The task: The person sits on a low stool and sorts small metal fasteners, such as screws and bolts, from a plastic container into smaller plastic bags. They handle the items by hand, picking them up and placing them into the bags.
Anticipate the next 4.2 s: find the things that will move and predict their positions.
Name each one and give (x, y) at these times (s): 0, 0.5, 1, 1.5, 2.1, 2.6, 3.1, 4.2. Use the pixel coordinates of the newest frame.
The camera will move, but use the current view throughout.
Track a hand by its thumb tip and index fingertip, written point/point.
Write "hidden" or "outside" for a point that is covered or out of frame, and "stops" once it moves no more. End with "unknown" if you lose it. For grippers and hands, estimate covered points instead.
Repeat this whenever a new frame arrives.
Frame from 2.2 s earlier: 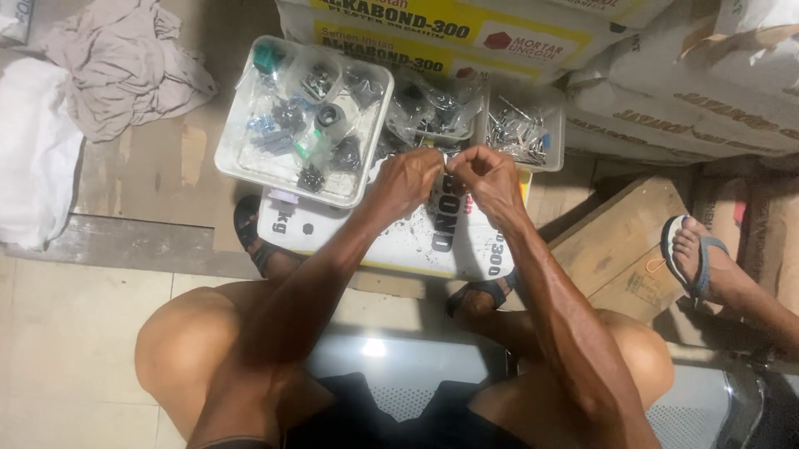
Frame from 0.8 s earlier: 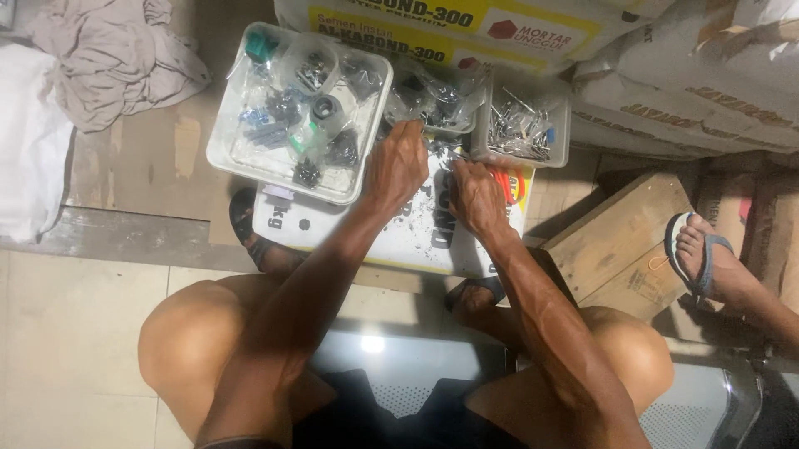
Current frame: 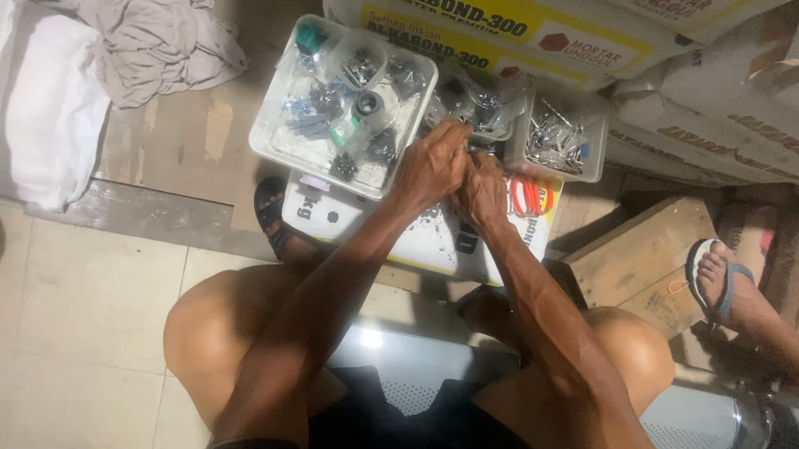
small metal screw: hidden hidden (487, 166) (484, 179) (482, 185) hidden hidden hidden
left hand: (458, 147)/(472, 134) (453, 158)/(470, 152) (467, 171)/(460, 181) (470, 189)/(468, 198) (474, 174)/(469, 174) (459, 152)/(457, 154) (458, 147)/(455, 149) (474, 163)/(469, 174)
right hand: (457, 187)/(462, 167) (460, 183)/(465, 178) (496, 177)/(495, 164) (486, 187)/(485, 178) (479, 191)/(485, 185) (505, 200)/(504, 196) (486, 195)/(483, 171) (503, 169)/(500, 149)

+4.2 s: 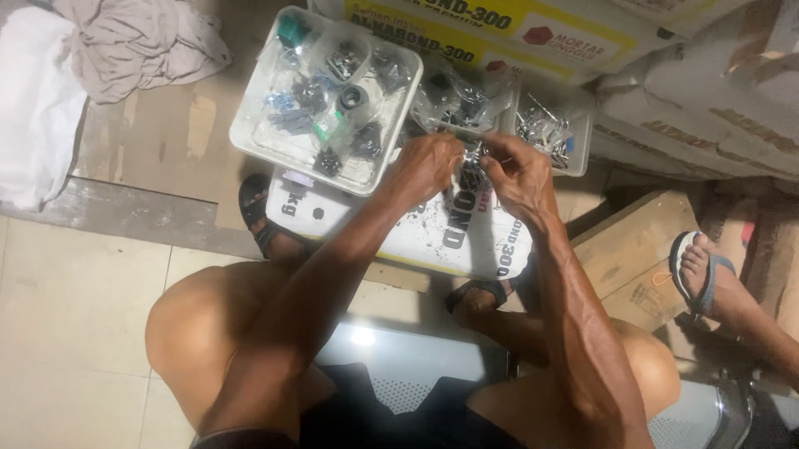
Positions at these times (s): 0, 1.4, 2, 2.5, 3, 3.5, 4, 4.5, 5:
small metal screw: hidden hidden hidden hidden hidden (470, 161) (464, 169) (481, 144) (476, 148)
left hand: (458, 158)/(453, 169) (440, 149)/(445, 144) (475, 133)/(479, 140) (462, 126)/(463, 133) (447, 134)/(452, 135) (451, 162)/(454, 152) (468, 174)/(463, 171) (477, 142)/(474, 138) (467, 140)/(471, 144)
right hand: (487, 163)/(483, 144) (473, 192)/(476, 180) (478, 192)/(479, 188) (443, 187)/(449, 185) (432, 198)/(443, 174) (478, 170)/(473, 168) (468, 170)/(467, 168) (486, 151)/(495, 138) (476, 158)/(482, 150)

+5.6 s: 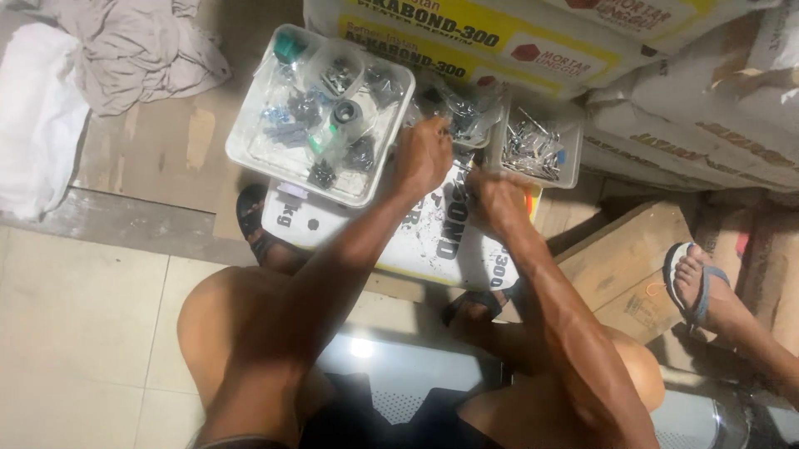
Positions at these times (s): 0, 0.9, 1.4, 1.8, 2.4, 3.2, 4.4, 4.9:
small metal screw: hidden hidden (447, 166) (465, 159) (465, 172) hidden hidden hidden
left hand: (450, 139)/(454, 138) (447, 110)/(455, 102) (441, 155)/(446, 159) (456, 156)/(458, 154) (459, 164)/(457, 168) (446, 123)/(453, 124) (455, 164)/(455, 170) (459, 174)/(460, 183)
right hand: (477, 196)/(478, 204) (439, 171)/(446, 171) (453, 165)/(447, 163) (471, 164)/(467, 152) (465, 177)/(472, 174) (440, 194)/(442, 183) (482, 154)/(477, 152) (482, 173)/(478, 169)

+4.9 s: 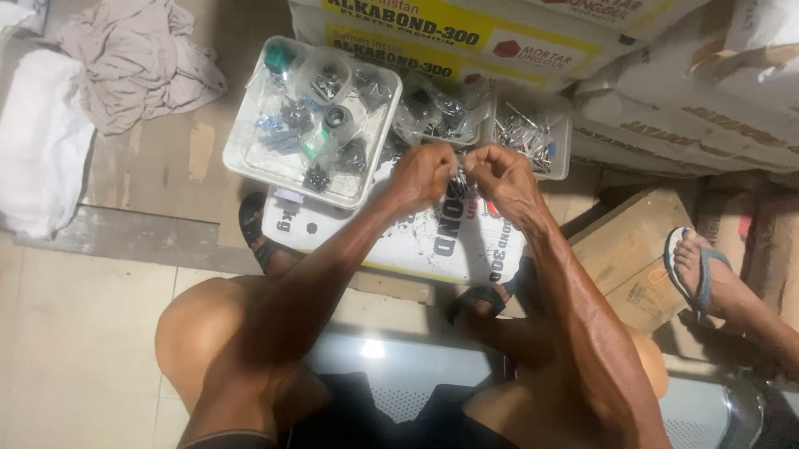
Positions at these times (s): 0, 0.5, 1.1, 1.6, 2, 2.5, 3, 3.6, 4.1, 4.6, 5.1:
small metal screw: hidden hidden hidden hidden hidden hidden (470, 163) (446, 164) (444, 163) hidden hidden
left hand: (449, 171)/(450, 179) (456, 163)/(453, 168) (451, 162)/(448, 165) (443, 157)/(442, 155) (436, 144)/(430, 155) (420, 190)/(425, 191) (432, 182)/(429, 179) (427, 152)/(427, 142) (437, 162)/(444, 159) (422, 141)/(430, 134) (417, 134)/(426, 130)
right hand: (470, 168)/(466, 164) (480, 165)/(474, 158) (460, 173)/(467, 164) (453, 195)/(457, 189) (465, 203)/(461, 186) (450, 167)/(447, 160) (473, 168)/(469, 162) (454, 173)/(447, 160) (450, 169)/(448, 160) (429, 190)/(433, 183) (434, 179)/(435, 172)

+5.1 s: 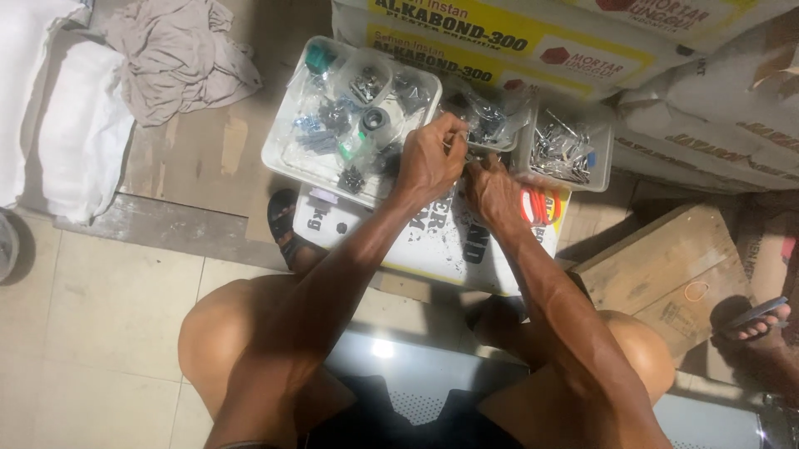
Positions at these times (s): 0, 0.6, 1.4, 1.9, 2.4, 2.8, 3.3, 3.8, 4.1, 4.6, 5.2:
small metal screw: hidden hidden (502, 179) (505, 175) (485, 182) (484, 179) (478, 172) (480, 157) (466, 168) hidden hidden
left hand: (460, 138)/(469, 135) (471, 145)/(476, 145) (461, 188)/(462, 195) (461, 186)/(466, 191) (470, 172)/(474, 163) (465, 171)/(463, 161) (461, 172)/(465, 166) (472, 153)/(479, 149) (461, 170)/(464, 168) (462, 196)/(458, 196) (453, 197)/(456, 196)
right hand: (468, 184)/(469, 176) (463, 190)/(466, 191) (510, 182)/(503, 180) (512, 176)/(504, 176) (491, 184)/(490, 178) (491, 186)/(488, 180) (485, 182)/(485, 175) (478, 160)/(480, 145) (470, 180)/(477, 179) (495, 189)/(493, 190) (485, 198)/(487, 205)

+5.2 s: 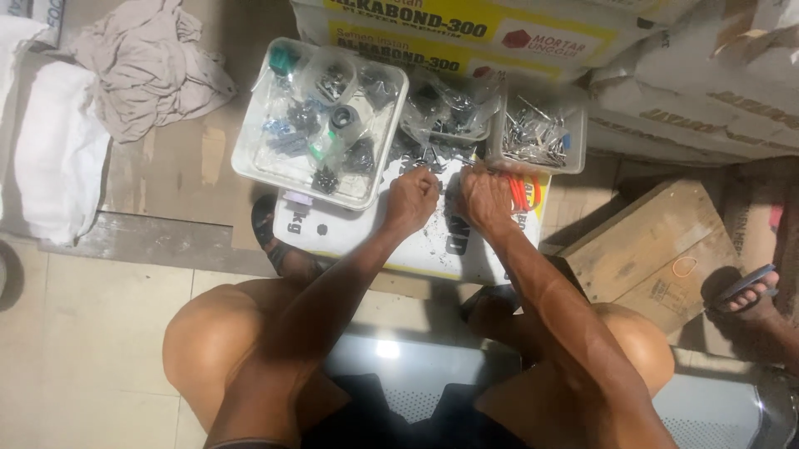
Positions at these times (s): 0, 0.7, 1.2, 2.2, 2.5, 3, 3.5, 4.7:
left hand: (432, 189)/(436, 188) (431, 182)/(435, 181) (437, 186)/(444, 188) (430, 200)/(431, 196) (428, 197)/(429, 196) (431, 188)/(433, 192) (425, 175)/(428, 173) (441, 180)/(446, 178)
right hand: (466, 188)/(469, 194) (453, 193)/(454, 193) (446, 190)/(446, 190) (452, 160)/(455, 162) (477, 202)/(480, 190) (466, 198)/(466, 191) (455, 205)/(441, 191) (450, 190)/(443, 178)

